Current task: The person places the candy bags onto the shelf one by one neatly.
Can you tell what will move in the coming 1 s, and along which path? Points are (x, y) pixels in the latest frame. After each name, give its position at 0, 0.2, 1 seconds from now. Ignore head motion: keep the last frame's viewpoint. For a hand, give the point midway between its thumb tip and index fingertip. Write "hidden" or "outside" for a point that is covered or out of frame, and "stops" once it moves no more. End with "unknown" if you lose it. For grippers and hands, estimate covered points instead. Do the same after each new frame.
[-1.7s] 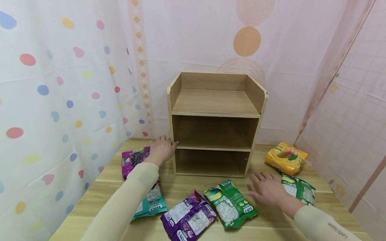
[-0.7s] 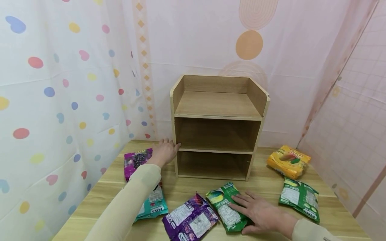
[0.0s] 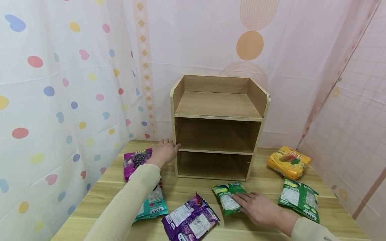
green Fox's candy bag: (231, 198) (231, 195) (233, 186)
right hand: (226, 200) (226, 196) (230, 177)

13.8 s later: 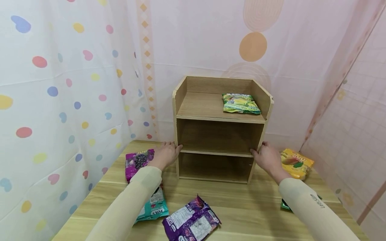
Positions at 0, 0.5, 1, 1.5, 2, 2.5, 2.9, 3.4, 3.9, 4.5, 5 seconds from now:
purple Fox's berries candy bag: (192, 221) (192, 221) (192, 221) (192, 221) (194, 216) (195, 209) (193, 200) (196, 181) (206, 187) (205, 203) (204, 201)
left hand: (170, 144) (169, 155) (174, 191) (175, 209) (183, 200) (183, 194) (181, 184) (186, 172) (198, 189) (199, 196) (205, 205)

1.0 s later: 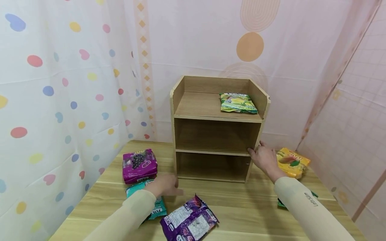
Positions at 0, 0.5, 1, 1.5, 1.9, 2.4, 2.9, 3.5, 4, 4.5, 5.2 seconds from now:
purple Fox's berries candy bag: (189, 220) (190, 220) (192, 215) (193, 208) (191, 199) (194, 180) (204, 186) (203, 203) stops
left hand: (172, 190) (173, 209) (181, 200) (181, 194) (178, 183) (184, 171) (195, 188) (197, 195) (203, 204) (196, 199) (190, 191)

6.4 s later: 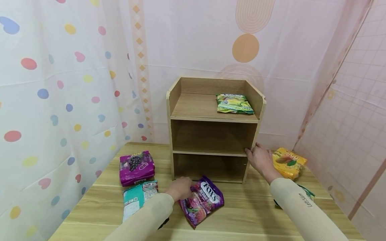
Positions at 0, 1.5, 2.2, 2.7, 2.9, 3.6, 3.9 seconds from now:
purple Fox's berries candy bag: (201, 201) (204, 184) (208, 166) (208, 149) (208, 145) (206, 126) (206, 127)
left hand: (185, 192) (192, 175) (191, 159) (189, 144) (188, 140) (184, 124) (184, 123)
right hand: (239, 154) (240, 154) (239, 154) (239, 154) (239, 154) (239, 154) (237, 163)

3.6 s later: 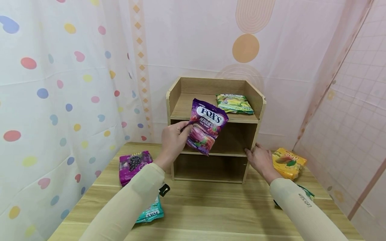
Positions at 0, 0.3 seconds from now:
right hand: (239, 154) (237, 163)

